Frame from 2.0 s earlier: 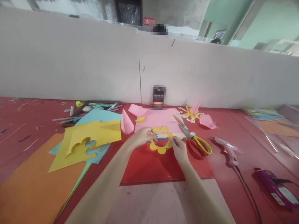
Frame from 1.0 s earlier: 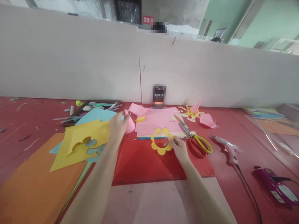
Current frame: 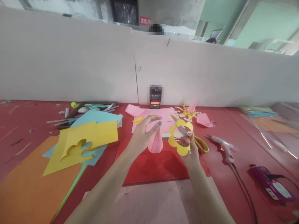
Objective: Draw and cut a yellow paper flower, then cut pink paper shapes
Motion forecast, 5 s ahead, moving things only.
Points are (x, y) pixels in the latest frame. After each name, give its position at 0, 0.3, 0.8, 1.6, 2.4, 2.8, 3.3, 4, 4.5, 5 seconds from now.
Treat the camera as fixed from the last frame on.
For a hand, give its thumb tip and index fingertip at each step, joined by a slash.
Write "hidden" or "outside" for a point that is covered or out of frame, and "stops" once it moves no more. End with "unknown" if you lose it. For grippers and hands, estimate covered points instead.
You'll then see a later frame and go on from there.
yellow paper flower ring: (181, 138) (186, 144) (172, 148) (157, 133) (157, 146) (157, 146) (157, 147) stops
left hand: (161, 124)/(163, 120) (172, 133)/(171, 122) (173, 137)/(180, 133) (153, 124)/(156, 121) (148, 131)/(149, 126) (150, 138)/(149, 130) (147, 144)/(151, 139) (149, 150)/(155, 131) (152, 154)/(155, 135) (153, 155)/(154, 136)
right hand: (192, 134)/(188, 138) (189, 137)/(184, 141) (178, 137)/(172, 141) (175, 138)/(169, 137) (178, 135)/(175, 139) (176, 135)/(174, 140) (170, 138)/(170, 141) (166, 143)/(164, 138) (159, 152)/(160, 138) (159, 154)/(161, 139)

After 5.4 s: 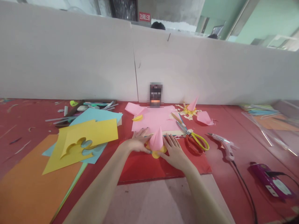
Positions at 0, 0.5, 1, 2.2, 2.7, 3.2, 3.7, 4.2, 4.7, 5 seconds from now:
yellow paper flower ring: (156, 147) (156, 146) (156, 145) (157, 134) (156, 134) (153, 123) (156, 122) (163, 123) (175, 133) (175, 133)
pink paper cone: (157, 139) (157, 139) (157, 139) (169, 134) (168, 135) (166, 132) (163, 133) (164, 126) (147, 108) (132, 112)
left hand: (152, 154)/(154, 134) (145, 130)/(147, 127) (151, 129)/(151, 129) (155, 126)/(151, 131) (154, 128)/(150, 133) (153, 123)/(152, 124) (155, 124)/(156, 123) (152, 118)/(152, 120) (138, 111)/(138, 110) (133, 118)/(135, 121)
right hand: (159, 152)/(162, 137) (172, 139)/(169, 136) (171, 138)/(168, 137) (178, 134)/(176, 138) (177, 135)/(175, 133) (172, 137)/(171, 128) (166, 140)/(167, 129) (169, 138)/(170, 127) (167, 139)/(169, 129) (170, 137)/(168, 131)

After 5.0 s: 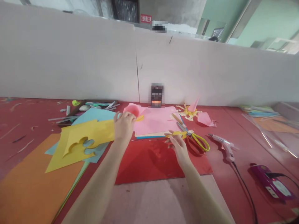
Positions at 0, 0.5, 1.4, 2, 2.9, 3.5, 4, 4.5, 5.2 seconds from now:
yellow paper flower ring: (176, 134) (174, 134) (154, 127) stops
pink paper cone: (134, 112) (129, 123) (129, 123) (129, 123) (139, 113) (170, 135) (163, 133) (163, 135) (164, 136)
left hand: (135, 119)/(137, 121) (163, 130)/(159, 135) (152, 130)/(147, 120) (152, 132)/(153, 126) (131, 124)/(133, 118) (152, 140)/(154, 135) (155, 138)/(156, 145) (155, 138)/(157, 145) (157, 140)/(156, 147)
right hand: (171, 138)/(169, 131) (166, 142)/(166, 138) (164, 144)/(166, 131) (165, 142)/(163, 137) (168, 139)/(164, 138) (171, 134)/(170, 132) (188, 137)/(184, 131) (195, 144)/(197, 137) (194, 144)/(194, 138)

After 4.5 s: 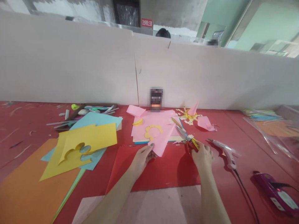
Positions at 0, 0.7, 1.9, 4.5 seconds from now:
pink paper cone: (162, 141) (162, 142) (159, 139) (156, 113)
scissors with yellow and red handles: (189, 139) (189, 138) (184, 134) (162, 145)
left hand: (154, 145)/(155, 152) (155, 146)/(154, 154) (151, 143)/(153, 146) (157, 124)/(157, 124)
right hand: (195, 150)/(197, 142) (194, 150)/(194, 143) (189, 145)/(192, 134) (156, 147)/(153, 144)

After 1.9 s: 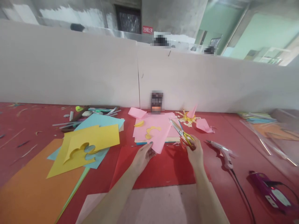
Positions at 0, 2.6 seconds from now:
pink paper cone: (160, 139) (158, 115)
scissors with yellow and red handles: (184, 135) (163, 144)
left hand: (153, 143)/(154, 146) (159, 125)/(158, 125)
right hand: (189, 146)/(191, 136) (158, 146)/(154, 144)

